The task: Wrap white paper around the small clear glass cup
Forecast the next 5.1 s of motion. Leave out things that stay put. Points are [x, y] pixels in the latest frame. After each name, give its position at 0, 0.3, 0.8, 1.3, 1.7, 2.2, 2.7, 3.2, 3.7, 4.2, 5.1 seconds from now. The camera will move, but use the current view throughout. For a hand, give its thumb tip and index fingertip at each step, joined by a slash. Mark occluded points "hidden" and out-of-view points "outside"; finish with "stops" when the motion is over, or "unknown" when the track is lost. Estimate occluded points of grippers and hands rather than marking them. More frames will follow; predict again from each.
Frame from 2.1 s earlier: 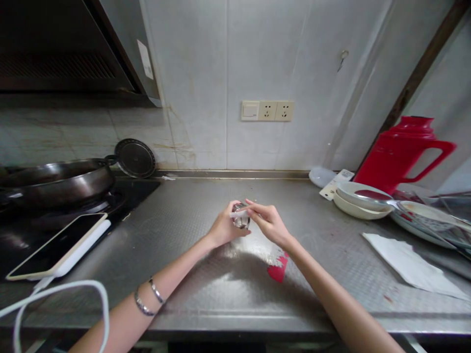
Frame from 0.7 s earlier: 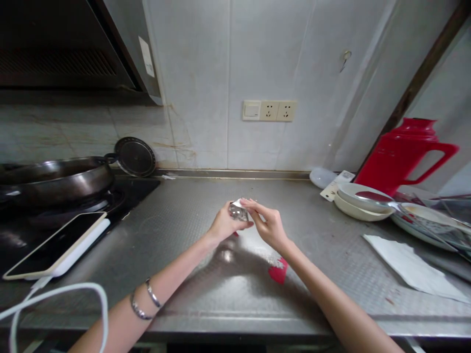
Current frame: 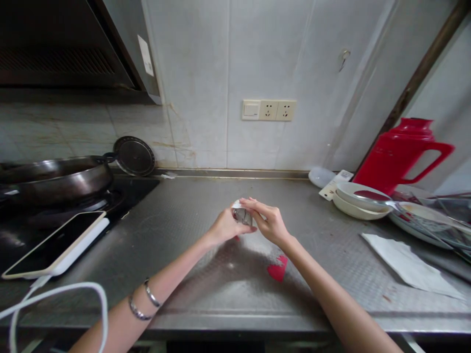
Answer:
small clear glass cup: [242, 216] [238, 210] [236, 208] [230, 204] [238, 209] [238, 209] [245, 210] [238, 209] [243, 214] [237, 211] [245, 220]
small folded white paper: [238, 205] [233, 210] [247, 196] [237, 208] [246, 201] [248, 202] [253, 205] [252, 210] [244, 199] [243, 201] [244, 207]
left hand: [256, 229]/[252, 211] [250, 223]/[246, 214] [251, 220]/[242, 207] [245, 213]/[235, 203] [252, 222]/[239, 198] [251, 221]/[228, 195] [252, 236]/[231, 186] [251, 227]/[239, 197] [256, 233]/[244, 202] [251, 224]/[238, 199] [259, 236]/[250, 206]
right hand: [251, 210]/[240, 206] [247, 218]/[234, 214] [258, 203]/[249, 198] [249, 214]/[239, 210] [253, 200]/[245, 197] [241, 215]/[245, 195] [250, 200]/[249, 198] [249, 203]/[246, 208] [252, 202]/[244, 201] [254, 203]/[246, 203] [254, 202]/[248, 206]

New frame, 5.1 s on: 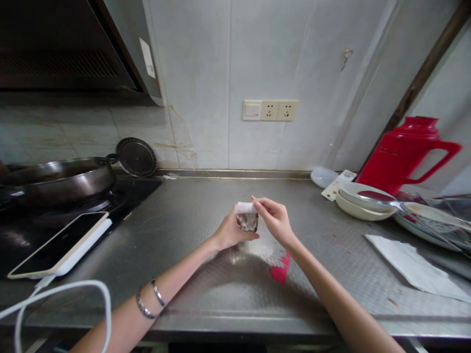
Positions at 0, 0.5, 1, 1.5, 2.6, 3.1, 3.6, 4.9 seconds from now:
small clear glass cup: [247, 221] [245, 215] [242, 214] [244, 216] [237, 206] [241, 216] [239, 216] [240, 209]
small folded white paper: [246, 208] [240, 202] [251, 199] [240, 206] [244, 206] [238, 206] [237, 211] [249, 202]
left hand: [261, 237]/[252, 207] [259, 228]/[249, 208] [257, 227]/[244, 210] [259, 230]/[250, 210] [252, 214]/[241, 206] [256, 228]/[249, 211] [254, 226]/[246, 214] [255, 220]/[242, 201]
right hand: [256, 202]/[250, 207] [253, 207]/[242, 204] [259, 200]/[251, 199] [252, 210]/[241, 208] [256, 209]/[246, 208] [250, 217]/[236, 210] [251, 223]/[235, 217] [245, 211]/[241, 199]

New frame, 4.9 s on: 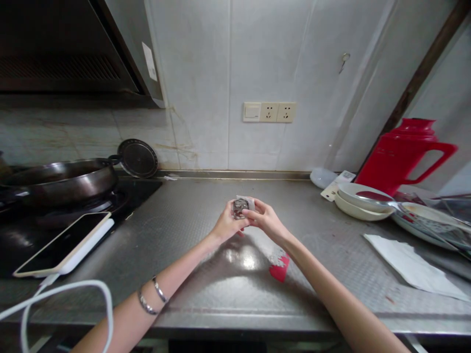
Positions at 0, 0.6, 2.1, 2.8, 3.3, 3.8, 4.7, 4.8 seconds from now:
small clear glass cup: [240, 209] [244, 213] [242, 214] [242, 218] [242, 213] [237, 208] stops
small folded white paper: [248, 202] [255, 204] [253, 197] [236, 208] [256, 194] [241, 203] [235, 214] [242, 211]
left hand: [254, 220]/[241, 201] [254, 235]/[242, 196] [253, 233]/[242, 202] [255, 230]/[246, 207] [254, 228]/[240, 202] [251, 220]/[238, 203] stops
right hand: [244, 211]/[241, 199] [251, 199]/[242, 208] [262, 198]/[252, 196] [247, 219]/[234, 211] [264, 196]/[255, 194] [251, 213]/[240, 207] [245, 217]/[234, 216] [251, 210]/[240, 209]

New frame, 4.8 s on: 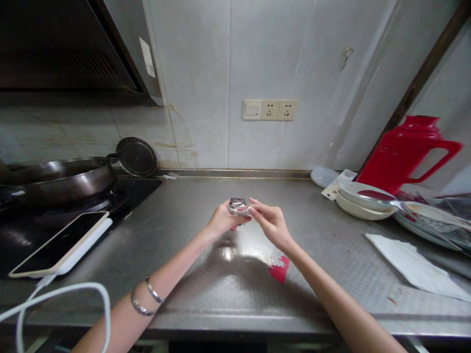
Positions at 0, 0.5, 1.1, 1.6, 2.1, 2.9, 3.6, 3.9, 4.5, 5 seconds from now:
small clear glass cup: [238, 206] [238, 206] [242, 209] [239, 207] [242, 210] [241, 209] [239, 210] [247, 217] stops
small folded white paper: [242, 211] [241, 201] [251, 198] [250, 199] [253, 199] [254, 205] [243, 202] [249, 200] [242, 208] [243, 205]
left hand: [252, 219]/[243, 208] [252, 217]/[245, 205] [256, 225]/[245, 201] [253, 219]/[232, 194] [253, 230]/[236, 192] [254, 227]/[241, 196] [250, 224]/[240, 199] [253, 233]/[246, 205] [254, 231]/[248, 207] [257, 230]/[245, 209]
right hand: [251, 209]/[240, 209] [251, 211]/[240, 203] [259, 196]/[253, 197] [245, 212]/[243, 198] [245, 210]/[244, 200] [253, 199]/[249, 206] [253, 205]/[244, 200] [255, 201]/[247, 196] [250, 213]/[238, 211] [250, 208]/[240, 203]

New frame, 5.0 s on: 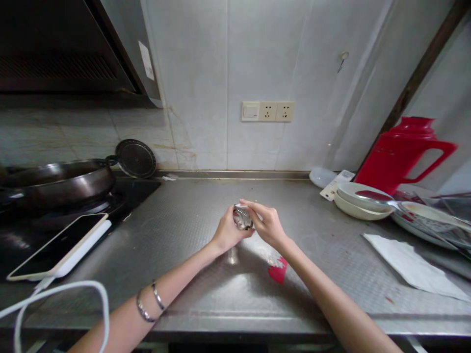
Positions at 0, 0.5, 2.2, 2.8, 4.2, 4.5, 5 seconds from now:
small clear glass cup: [243, 217] [237, 209] [239, 210] [237, 209] [241, 217] stops
left hand: [255, 231]/[244, 210] [250, 219]/[242, 206] [251, 223]/[242, 206] [248, 221]/[242, 207] [252, 235]/[242, 205] [252, 230]/[240, 205] [250, 230]/[240, 209]
right hand: [248, 209]/[238, 205] [248, 214]/[237, 208] [256, 206]/[248, 203] [242, 215]/[241, 197] [246, 209]/[237, 206] [244, 213]/[235, 209] [243, 215]/[232, 213]

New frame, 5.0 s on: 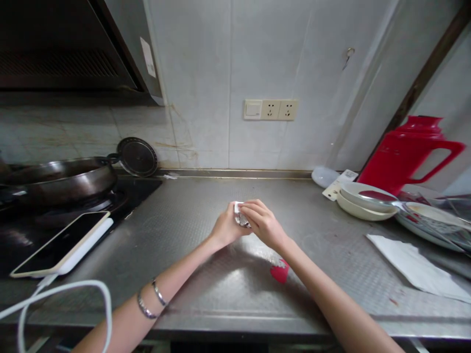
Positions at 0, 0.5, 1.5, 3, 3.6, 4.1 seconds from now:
small folded white paper: [238, 208] [251, 199] [237, 209] [244, 204] [236, 217] [251, 223]
left hand: [252, 229]/[242, 208] [255, 229]/[241, 207] [257, 228]/[254, 218] [240, 203]/[232, 199] [227, 196]/[237, 210] [237, 203]/[246, 219]
right hand: [246, 215]/[235, 212] [257, 202]/[250, 202] [247, 214]/[237, 209] [247, 205]/[241, 201] [245, 231]/[231, 222] [262, 241]/[245, 235]

